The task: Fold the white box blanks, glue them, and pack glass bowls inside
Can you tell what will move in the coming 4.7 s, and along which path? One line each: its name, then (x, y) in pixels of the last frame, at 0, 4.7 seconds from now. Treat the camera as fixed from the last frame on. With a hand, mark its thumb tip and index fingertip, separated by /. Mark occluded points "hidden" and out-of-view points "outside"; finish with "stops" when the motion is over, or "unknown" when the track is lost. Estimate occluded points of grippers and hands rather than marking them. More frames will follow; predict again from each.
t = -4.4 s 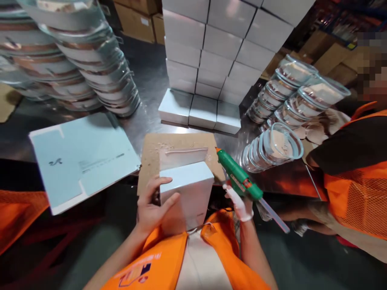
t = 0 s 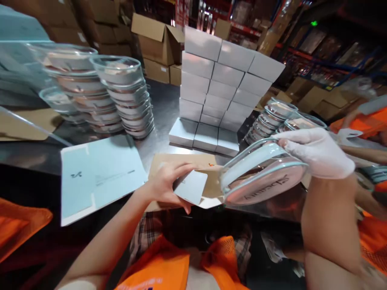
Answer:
white cardboard box: (197, 187) (191, 203)
left hand: (188, 213)/(200, 168) (187, 201)/(183, 194)
right hand: (282, 142)/(270, 139) (222, 203)/(224, 206)

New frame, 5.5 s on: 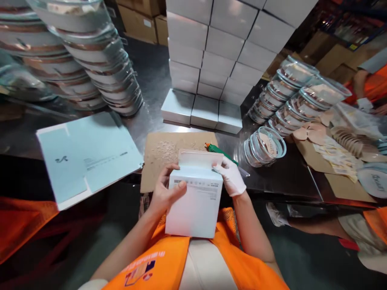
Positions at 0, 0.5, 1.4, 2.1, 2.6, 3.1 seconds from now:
white cardboard box: (195, 200) (191, 197) (234, 111) (235, 108) stops
white cardboard box: (90, 156) (90, 156) (90, 156) (90, 155) (139, 158) (167, 216)
left hand: (185, 180)/(176, 168) (189, 183)/(183, 182) (122, 152)/(90, 139) (96, 147)/(62, 147) (101, 155)/(89, 144) (150, 204)/(153, 185)
right hand: (214, 164)/(208, 161) (205, 185)/(199, 178) (245, 105)/(246, 106) (224, 119)/(228, 108) (205, 164)/(198, 149) (192, 197)/(182, 202)

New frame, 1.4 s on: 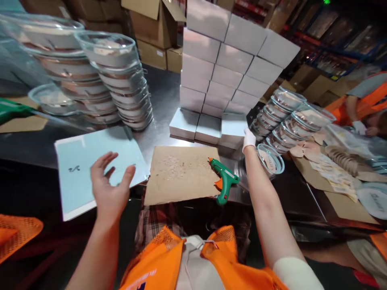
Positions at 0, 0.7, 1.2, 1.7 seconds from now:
white cardboard box: (97, 168) (103, 166) (153, 170) (171, 230)
left hand: (136, 163)/(109, 151) (110, 158)/(78, 158) (122, 166)/(111, 156) (155, 217)/(157, 198)
right hand: (244, 124)/(245, 125) (226, 136)/(229, 126) (210, 177)/(205, 163) (198, 209)/(186, 215)

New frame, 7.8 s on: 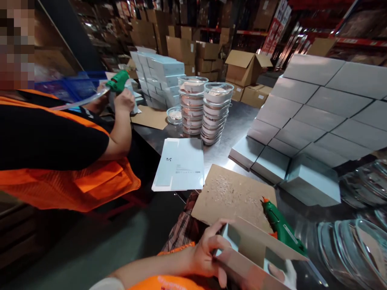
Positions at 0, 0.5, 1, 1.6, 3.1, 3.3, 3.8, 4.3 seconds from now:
white cardboard box: (254, 256) (254, 250) (247, 266) (229, 244) (238, 249) (236, 250) (245, 267) (240, 270)
green hot glue gun: (281, 227) (281, 227) (281, 227) (279, 235) hidden (291, 241) (298, 239) (298, 239)
left hand: outside/(224, 258) outside/(230, 249) (225, 274)/(223, 243) (219, 242)/(219, 236) (229, 237)/(229, 229) (227, 234)/(226, 227) (236, 243)/(232, 232) (230, 239)/(226, 237)

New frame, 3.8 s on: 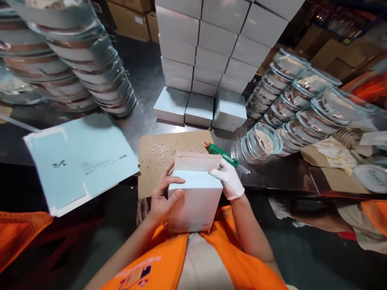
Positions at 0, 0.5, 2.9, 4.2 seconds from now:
white cardboard box: (193, 197) (189, 203) (210, 152) (190, 165)
clear bowl pack with blue rim: (266, 140) (266, 140) (279, 175) hidden
left hand: (181, 188)/(178, 181) (173, 189)/(175, 188) (209, 167)/(193, 134) (175, 179)/(173, 167)
right hand: (209, 169)/(205, 162) (202, 194)/(196, 186) (322, 206)/(324, 185) (207, 164)/(208, 159)

